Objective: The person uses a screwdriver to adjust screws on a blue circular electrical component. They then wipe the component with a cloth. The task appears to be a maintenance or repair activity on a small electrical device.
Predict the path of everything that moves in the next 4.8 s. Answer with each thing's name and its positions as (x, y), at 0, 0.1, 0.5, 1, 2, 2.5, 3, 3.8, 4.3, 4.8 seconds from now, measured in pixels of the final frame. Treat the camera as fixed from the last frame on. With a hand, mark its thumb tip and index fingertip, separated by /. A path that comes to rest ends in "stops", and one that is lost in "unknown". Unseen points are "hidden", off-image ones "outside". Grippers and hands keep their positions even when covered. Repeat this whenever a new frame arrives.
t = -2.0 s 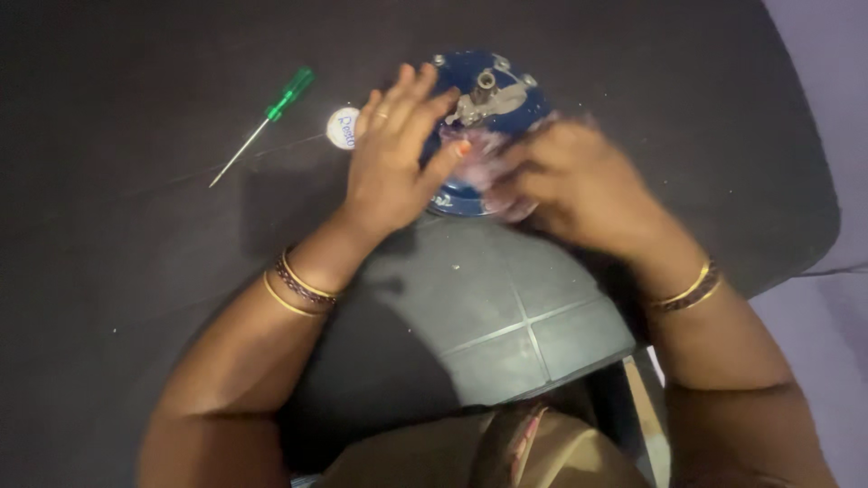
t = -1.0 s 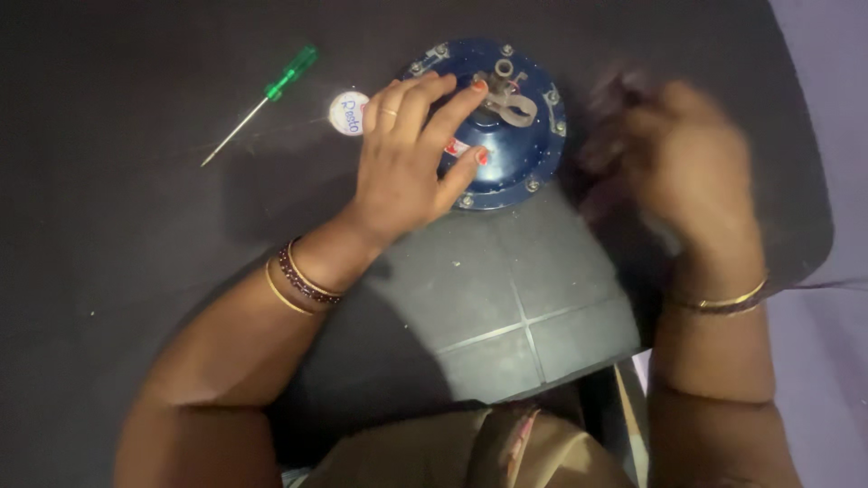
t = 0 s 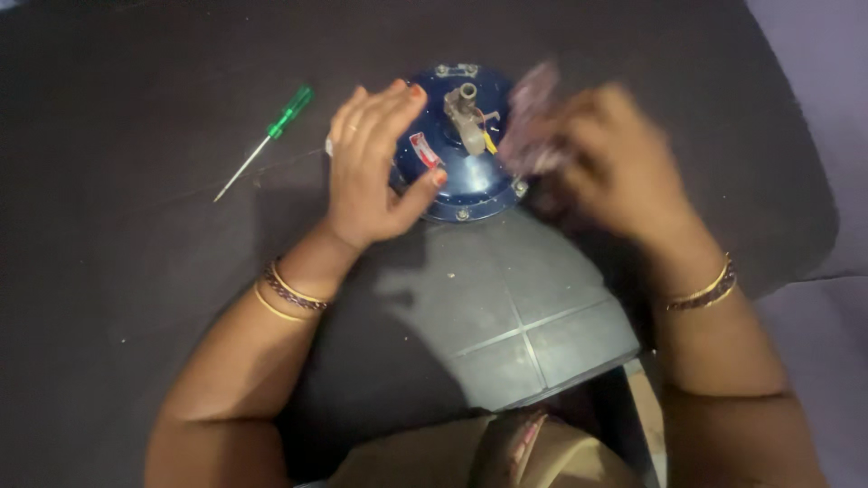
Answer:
blue circular fan motor: (458, 142) (457, 138) (462, 146) (464, 146) (478, 160) (488, 164) (475, 165) (463, 166) (462, 162) (465, 171)
maroon checked cloth: (534, 133) (525, 160) (503, 147) (498, 110) (500, 175) (501, 220) (510, 205) (530, 166) (517, 140) (514, 188)
left hand: (445, 174)/(420, 94) (464, 188)/(438, 107) (461, 176)/(430, 95) (449, 158)/(432, 108) (437, 141)/(428, 115) (434, 133)/(430, 118) (451, 154)/(430, 168) (420, 143)/(400, 173) (447, 157)/(426, 108) (404, 130)/(402, 112)
right hand: (570, 165)/(554, 134) (553, 184)/(542, 155) (545, 192)/(511, 171) (495, 188)/(495, 126) (498, 242)/(489, 214) (490, 239)/(490, 212) (514, 212)/(523, 192) (526, 170)/(528, 149) (521, 182)/(508, 151) (518, 212)/(516, 194)

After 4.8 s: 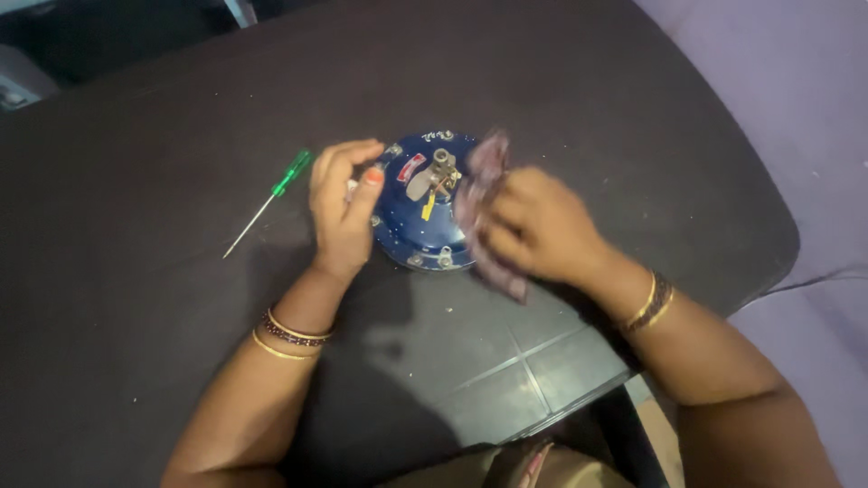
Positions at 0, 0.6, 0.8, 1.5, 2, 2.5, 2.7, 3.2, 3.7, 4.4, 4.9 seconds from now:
blue circular fan motor: (437, 199) (440, 196) (435, 199) (441, 201) (446, 202) (448, 200) (448, 194) (504, 199) (497, 203) (507, 206) (495, 211)
maroon checked cloth: (483, 210) (469, 237) (502, 187) (448, 250) (453, 266) (468, 231) (497, 184) (537, 172) (547, 188) (544, 177) (531, 184)
left hand: (377, 168)/(375, 154) (367, 159)/(375, 160) (394, 171)/(388, 148) (387, 165)/(371, 198) (420, 193)/(411, 154) (398, 161)/(385, 160) (427, 180)/(416, 141) (498, 248)/(449, 175) (491, 255)/(462, 186) (470, 240)/(451, 191) (497, 281)/(483, 203)
right hand: (489, 232)/(485, 216) (485, 250)/(471, 230) (499, 182)/(496, 160) (472, 260)/(461, 233) (471, 280)/(458, 256) (479, 270)/(470, 253) (503, 178)/(515, 170) (542, 154)/(549, 141) (557, 184)/(556, 166) (548, 172)/(550, 159) (540, 193)/(533, 168)

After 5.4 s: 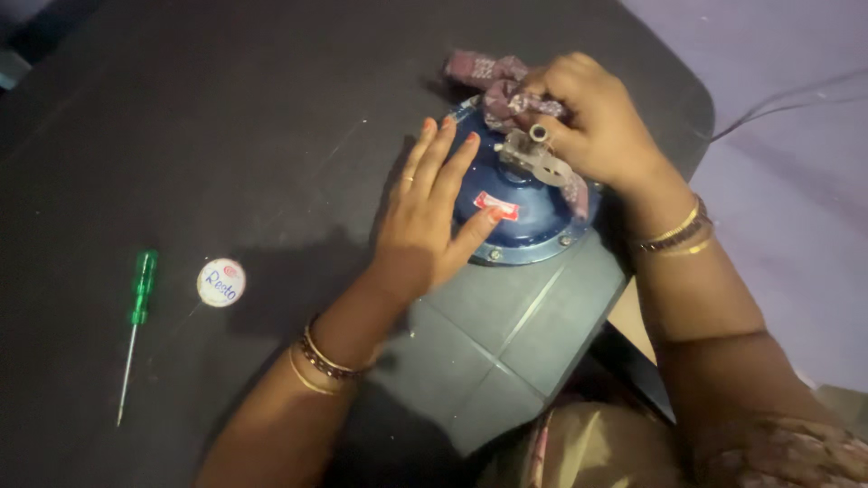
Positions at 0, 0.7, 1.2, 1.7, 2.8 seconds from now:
blue circular fan motor: (515, 176) (499, 179) (507, 183) (518, 183) (472, 215)
maroon checked cloth: (513, 102) (578, 179) (582, 134) (593, 150) (533, 127)
left hand: (502, 211)/(473, 129) (515, 274)/(461, 237) (516, 262)/(481, 156) (511, 249)/(480, 166) (470, 208)/(427, 184)
right hand: (525, 124)/(529, 90) (590, 233)/(583, 205) (587, 180)/(597, 158) (595, 176)/(596, 144) (523, 220)/(502, 156)

